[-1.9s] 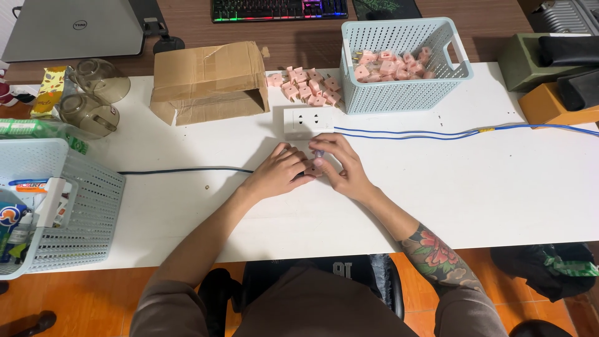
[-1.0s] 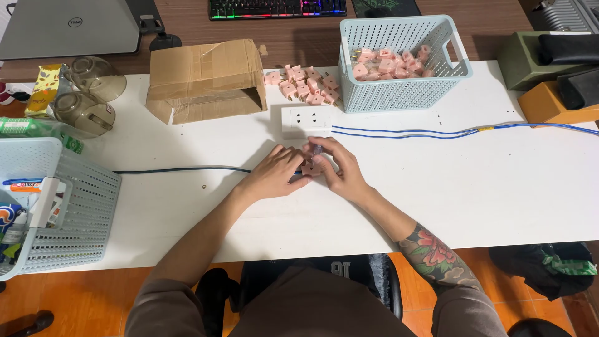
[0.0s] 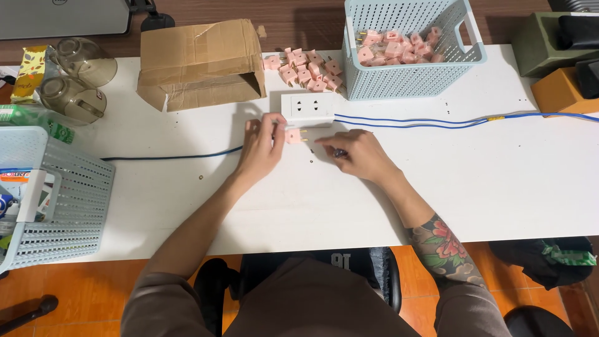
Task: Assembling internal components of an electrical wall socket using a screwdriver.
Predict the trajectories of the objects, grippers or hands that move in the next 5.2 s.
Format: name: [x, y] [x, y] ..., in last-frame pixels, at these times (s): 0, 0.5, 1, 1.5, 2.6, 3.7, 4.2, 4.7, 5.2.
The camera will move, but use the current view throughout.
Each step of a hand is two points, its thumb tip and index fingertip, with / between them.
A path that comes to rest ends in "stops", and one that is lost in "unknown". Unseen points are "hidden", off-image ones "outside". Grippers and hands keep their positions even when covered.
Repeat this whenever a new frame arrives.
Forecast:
clear-handled screwdriver: [341, 153] [339, 162] [337, 166] [333, 165] [328, 159] [325, 164] stops
pink plug body with brass prongs: [294, 137] [287, 129] [287, 130] [287, 131] [302, 151] [303, 160] stops
pink plug cover: [292, 136] [285, 129] [286, 129] [285, 130] [302, 149] [303, 159] stops
left hand: [284, 129]/[284, 124] [272, 121]/[274, 117] [273, 122]/[275, 117] [273, 123]/[276, 118] [294, 140]/[299, 134] [298, 168]/[304, 147] [297, 167]/[304, 144] [296, 168]/[303, 138] [296, 168]/[303, 139]
right hand: [329, 146]/[320, 143] [331, 160]/[315, 158] [328, 167]/[313, 163] [324, 160]/[308, 155] [304, 158]/[305, 143] [307, 169]/[310, 152] stops

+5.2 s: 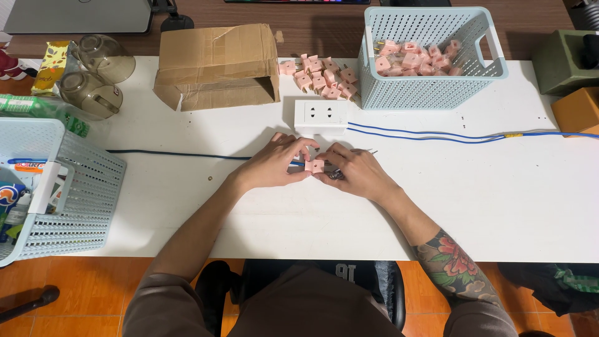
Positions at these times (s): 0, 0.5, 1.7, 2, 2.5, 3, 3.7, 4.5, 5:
clear-handled screwdriver: [338, 173] [338, 173] [340, 171] [340, 171] [346, 167] [359, 153] [353, 135] [346, 139] [341, 145]
pink plug cover: [315, 166] [315, 165] [317, 164] [317, 163] [322, 156] [339, 138] stops
left hand: [308, 175]/[316, 146] [308, 175]/[317, 146] [309, 175]/[316, 143] [309, 176]/[316, 143] [307, 176]/[311, 151] [313, 177]/[317, 157] [319, 174]/[315, 161] [323, 169]/[321, 162] [324, 173]/[321, 161]
right hand: [318, 175]/[322, 160] [318, 176]/[321, 160] [319, 174]/[322, 158] [320, 174]/[323, 157] [324, 167]/[328, 150] [343, 149]/[346, 134] [345, 140]/[342, 127] [351, 138]/[347, 124] [340, 147]/[337, 129]

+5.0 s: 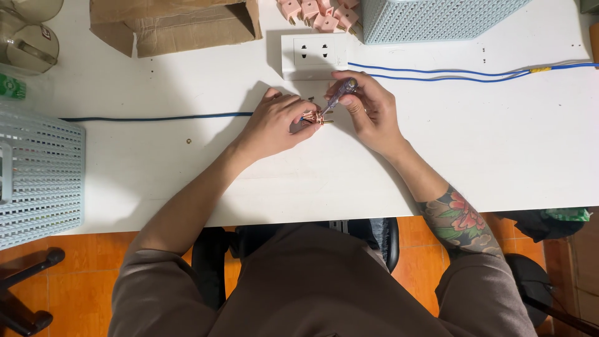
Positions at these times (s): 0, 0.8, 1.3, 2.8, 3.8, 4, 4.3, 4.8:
clear-handled screwdriver: [340, 94] [324, 103] [324, 102] [329, 101] [330, 100] [343, 87] [355, 79] [344, 89]
left hand: [319, 128]/[315, 113] [318, 126]/[313, 117] [316, 128]/[313, 117] [317, 126]/[311, 116] [316, 128]/[311, 114] [313, 128]/[313, 108] [288, 103]/[289, 94] [305, 122]/[307, 113]
right hand: [339, 96]/[334, 74] [320, 113]/[320, 95] [321, 109]/[319, 94] [332, 100]/[326, 78] [329, 102]/[327, 73] [349, 88]/[354, 58] [362, 80]/[370, 51] [341, 92]/[349, 66]

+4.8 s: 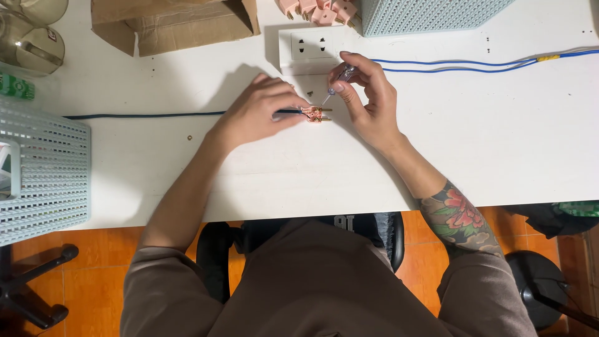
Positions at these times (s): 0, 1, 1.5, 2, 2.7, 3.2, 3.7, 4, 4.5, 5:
clear-handled screwdriver: [341, 81] [324, 93] [322, 92] [323, 95] [322, 95] [322, 93] [324, 92] [326, 89] [330, 87] [330, 94]
dark blue cable: [157, 115] [153, 116] [149, 116] [148, 117] [147, 117] [145, 118] [144, 119] [146, 117] [153, 116] [153, 116]
left hand: [304, 116]/[306, 107] [310, 121]/[308, 125] [309, 119]/[310, 125] [308, 120]/[310, 125] [309, 120]/[311, 125] [308, 119]/[310, 126] [309, 119]/[311, 125] [309, 120]/[311, 125] [311, 119]/[317, 122] [310, 120]/[311, 125]
right hand: [337, 84]/[345, 57] [313, 99]/[315, 75] [318, 95]/[312, 77] [321, 94]/[312, 74] [319, 98]/[313, 79] [321, 97]/[314, 74] [324, 93]/[316, 71] [327, 91]/[320, 69] [329, 90]/[326, 64] [322, 102]/[326, 74]

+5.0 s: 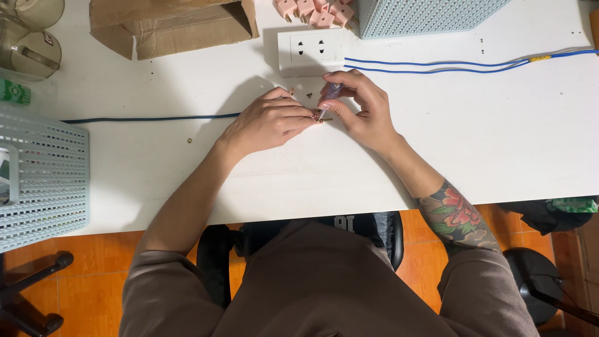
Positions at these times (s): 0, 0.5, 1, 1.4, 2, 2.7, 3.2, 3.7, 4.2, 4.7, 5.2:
clear-handled screwdriver: [330, 95] [329, 98] [329, 100] [330, 102] [329, 104] [327, 106] [327, 109] [326, 108] [331, 105] [329, 110] [332, 104]
right hand: [323, 103]/[326, 76] [321, 106]/[326, 81] [317, 109]/[324, 85] [327, 102]/[318, 82] [326, 107]/[317, 85] [327, 107]/[316, 88] [319, 115]/[314, 91] [325, 110]/[314, 90] [327, 106]/[318, 88] [323, 114]/[316, 96] [334, 104]/[321, 85]

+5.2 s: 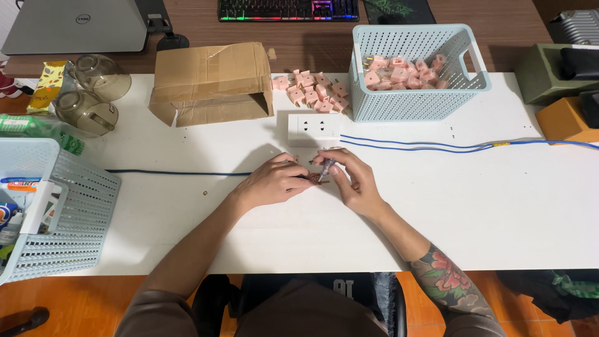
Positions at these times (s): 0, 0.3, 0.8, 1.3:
right hand: [329, 168]/[318, 153] [335, 167]/[329, 149] [316, 184]/[320, 178] [320, 185]/[321, 169]

